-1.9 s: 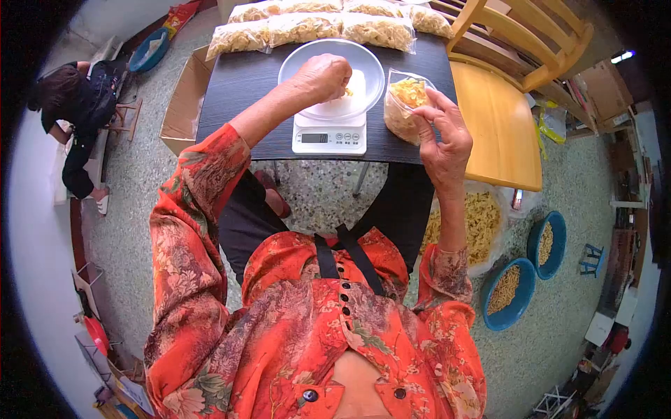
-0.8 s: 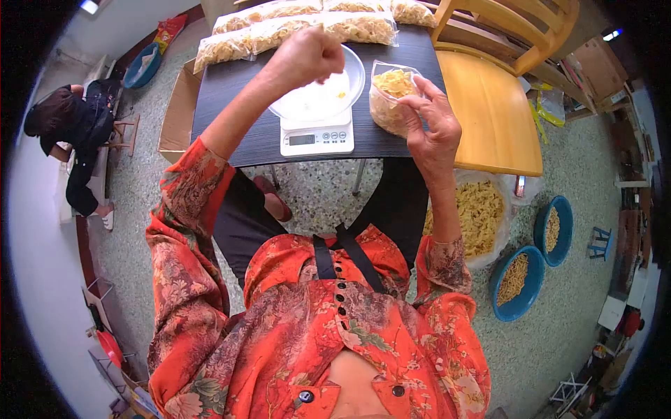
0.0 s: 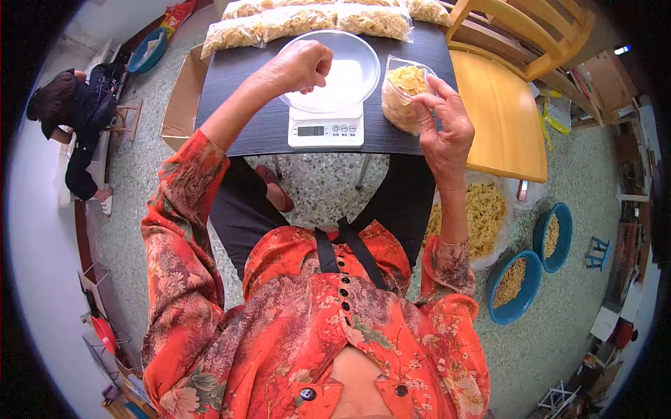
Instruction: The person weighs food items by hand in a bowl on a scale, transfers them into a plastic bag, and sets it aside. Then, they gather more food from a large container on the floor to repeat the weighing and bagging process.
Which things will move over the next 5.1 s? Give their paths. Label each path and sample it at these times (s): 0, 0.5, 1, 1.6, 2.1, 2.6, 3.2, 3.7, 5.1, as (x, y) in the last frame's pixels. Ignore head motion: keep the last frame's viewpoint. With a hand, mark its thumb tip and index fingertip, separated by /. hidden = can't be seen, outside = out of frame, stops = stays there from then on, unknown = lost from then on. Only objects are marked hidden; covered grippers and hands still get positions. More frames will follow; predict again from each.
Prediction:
small clear zip bag of yellow food strips: (405, 97) (411, 97) (418, 101) (431, 102) (432, 111) (427, 112) (435, 119) (416, 193) (329, 199)
left hand: (320, 81)/(316, 77) (354, 73)/(346, 72) (419, 68)/(426, 65) (430, 76)/(423, 73) (423, 90)/(418, 77) (434, 103)/(433, 89) (436, 90)/(434, 82) (387, 210)/(386, 202) (315, 196)/(317, 192)
right hand: (417, 104)/(418, 96) (420, 106)/(424, 97) (434, 109)/(439, 99) (460, 90)/(461, 85) (462, 105)/(465, 101) (455, 103)/(457, 99) (461, 101)/(464, 96) (498, 186)/(501, 180) (461, 173)/(477, 162)

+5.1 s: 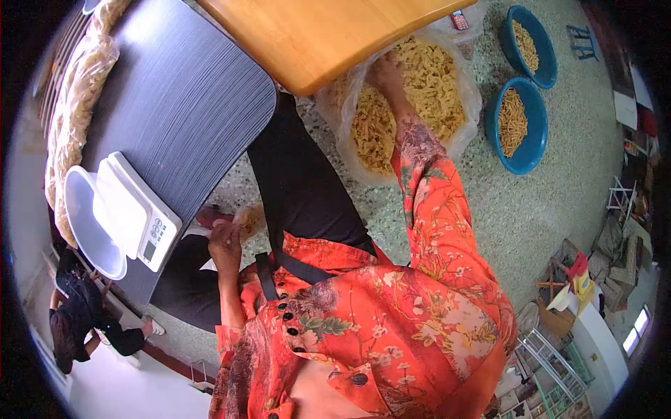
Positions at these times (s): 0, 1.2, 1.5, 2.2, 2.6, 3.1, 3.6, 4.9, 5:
large handful of yellow food strips: hidden hidden hidden hidden (398, 108) (418, 98) (410, 107) (429, 119) (434, 118)
left hand: (237, 229)/(235, 226) (239, 228)/(238, 224) (239, 228)/(237, 224) (238, 228)/(237, 225) (237, 227)/(235, 224) (240, 224)/(237, 222) (237, 223)/(236, 221) (246, 215)/(244, 214) (246, 215)/(244, 214)
right hand: (358, 75)/(370, 50) (412, 116)/(412, 99) (384, 112)/(394, 88) (380, 116)/(388, 83) (395, 112)/(398, 85) (410, 104)/(423, 86) (409, 116)/(423, 93) (428, 126)/(445, 108) (431, 126)/(450, 106)

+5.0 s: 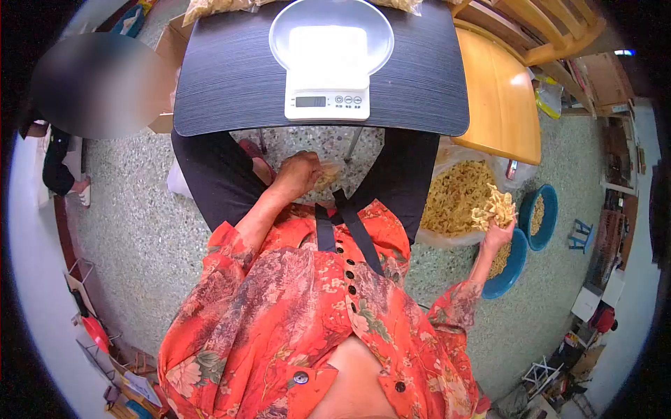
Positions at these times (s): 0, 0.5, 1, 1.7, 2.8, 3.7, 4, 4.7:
large handful of yellow food strips: (494, 209) (534, 197) (559, 119) (421, 26) (345, 35) (336, 38) stops
right hand: (490, 213)/(510, 206) (532, 204)/(552, 189) (555, 131)/(572, 103) (437, 9)/outside (356, 52)/(365, 9) (370, 27)/(370, 13) (451, 126)/(456, 140) (434, 191)/(432, 202)

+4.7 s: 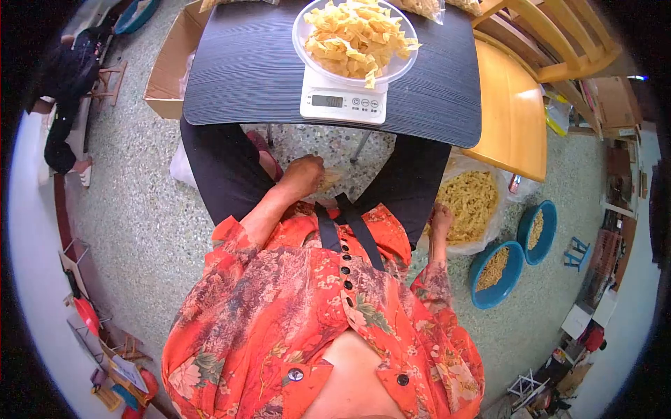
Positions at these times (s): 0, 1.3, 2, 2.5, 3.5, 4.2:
small pinch of yellow food strips: hidden hidden hidden (361, 27) (394, 2) (491, 176)
right hand: (437, 198)/(435, 209) (421, 118)/(430, 117) (353, 26)/(360, 19) (348, 31)/(355, 20) (418, 10)/(417, 1) (502, 193)/(504, 183)

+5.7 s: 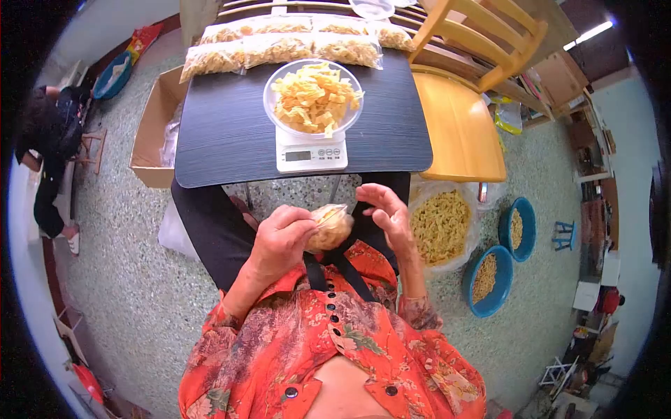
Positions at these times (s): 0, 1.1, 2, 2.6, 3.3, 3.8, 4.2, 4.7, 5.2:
small clear zip bag of yellow food strips: (328, 226) (424, 66) (431, 23) (402, 48) (393, 53) (391, 56) (393, 54) stops
left hand: (313, 232)/(312, 226) (410, 40)/(400, 40) outside (381, 42)/(375, 40) (372, 46)/(364, 44) (380, 51)/(381, 35) (375, 63)/(372, 44) (375, 59)/(383, 32) (381, 58)/(395, 45)
right hand: (375, 214)/(365, 186) (463, 80)/(434, 67) (452, 24)/(445, 19) (421, 49)/(416, 52) (410, 50)/(410, 58) (410, 51)/(414, 59) (409, 51)/(418, 58) (390, 56)/(398, 44) (394, 56)/(402, 44)

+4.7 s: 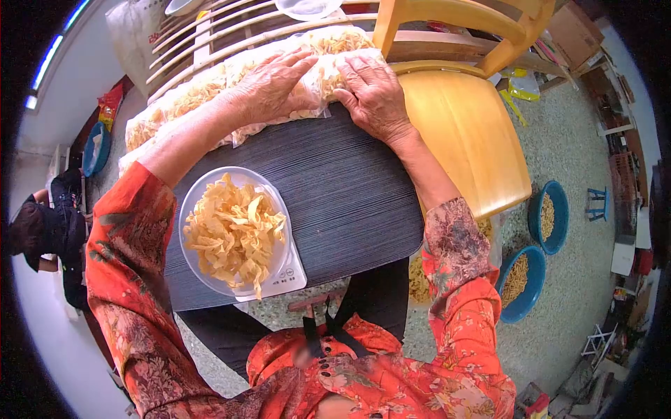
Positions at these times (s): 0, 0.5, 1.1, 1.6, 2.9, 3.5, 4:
small clear zip bag of yellow food strips: (338, 75) (343, 79) (353, 75) (329, 81) hidden (318, 135) hidden
left hand: (315, 103)/(315, 55) (321, 100)/(337, 69) (322, 100)/(339, 71) (283, 53)/(293, 33) (293, 298)/(297, 298) (194, 319)/(203, 321) (243, 312)/(245, 310)
right hand: (334, 90)/(343, 64) (340, 89)/(348, 63) (371, 65)/(379, 68) (342, 79)/(354, 58) (421, 290)/(423, 285) (329, 298)/(323, 291) (316, 291)/(314, 288)

